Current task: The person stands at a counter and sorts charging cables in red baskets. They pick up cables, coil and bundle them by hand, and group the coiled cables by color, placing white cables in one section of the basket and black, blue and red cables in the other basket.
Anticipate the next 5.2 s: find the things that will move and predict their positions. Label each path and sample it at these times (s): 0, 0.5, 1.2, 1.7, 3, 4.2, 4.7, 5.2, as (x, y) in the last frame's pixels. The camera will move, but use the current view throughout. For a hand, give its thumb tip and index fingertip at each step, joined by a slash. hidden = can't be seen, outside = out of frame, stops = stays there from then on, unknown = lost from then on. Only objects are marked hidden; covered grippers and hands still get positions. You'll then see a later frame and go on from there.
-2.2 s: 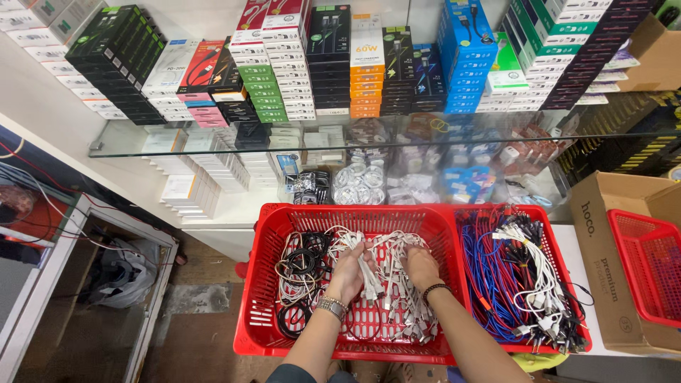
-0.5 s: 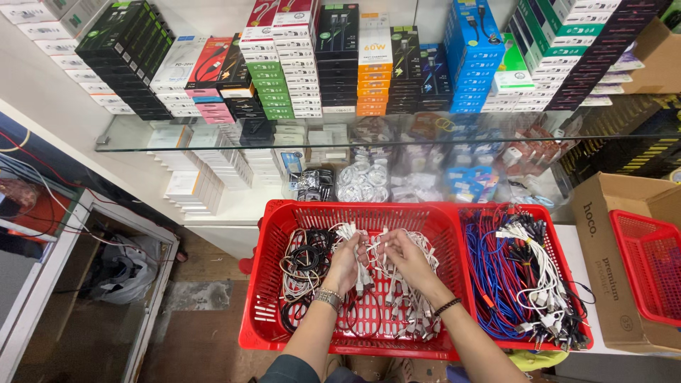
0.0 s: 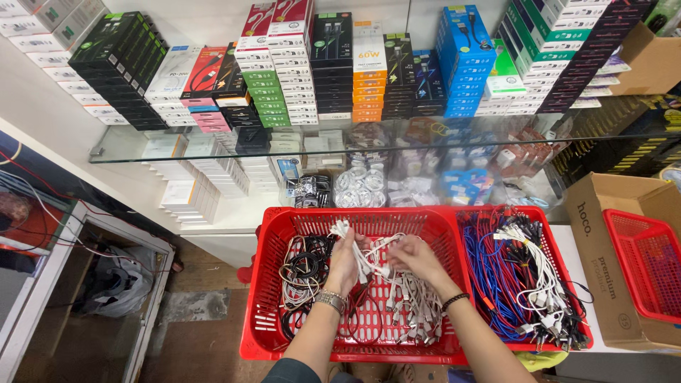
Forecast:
bundle of short white cables: (354, 253) (352, 265) (374, 259) (366, 266) (364, 252) (365, 262) (369, 259) (355, 262)
left hand: (350, 228)/(362, 239) (346, 234)/(353, 250) (379, 235)/(386, 241) (372, 248)/(378, 258) (362, 232)/(373, 243) (370, 237)/(377, 245) (366, 229)/(375, 239) (356, 233)/(361, 241)
right hand: (393, 251)/(396, 253) (398, 263)/(405, 260) (376, 249)/(384, 240) (387, 225)/(385, 220) (406, 243)/(410, 242) (408, 269)/(414, 264) (375, 249)/(377, 256) (414, 262)/(417, 261)

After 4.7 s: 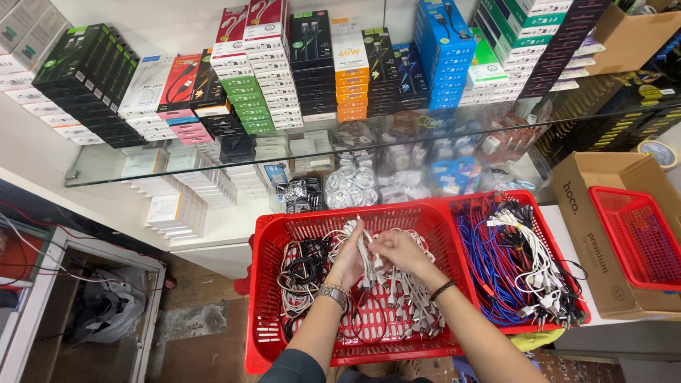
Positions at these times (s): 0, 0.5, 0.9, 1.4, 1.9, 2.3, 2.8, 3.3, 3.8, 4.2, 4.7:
bundle of short white cables: (364, 255) (351, 260) (364, 264) (355, 254) (349, 262) (365, 264) (343, 256) (348, 264) (361, 264) (358, 266) (365, 268)
short white charging cable: hidden hidden hidden hidden hidden hidden hidden (385, 251) (376, 213) hidden hidden
left hand: (359, 226)/(368, 235) (348, 231)/(354, 238) (361, 230)/(369, 240) (349, 231)/(359, 238) (347, 236)/(353, 243) (359, 231)/(369, 242) (335, 231)/(343, 235) (345, 235)/(352, 239) (356, 236)/(368, 239) (356, 232)/(367, 242) (371, 246)/(382, 251)
right hand: (369, 245)/(371, 252) (409, 254)/(412, 252) (376, 216)/(374, 213) (387, 238)/(383, 237) (403, 246)/(408, 243) (379, 217)/(382, 213) (399, 231)/(391, 248) (380, 257)/(382, 256) (369, 229)/(368, 221) (383, 229)/(374, 222) (366, 219)/(356, 225)

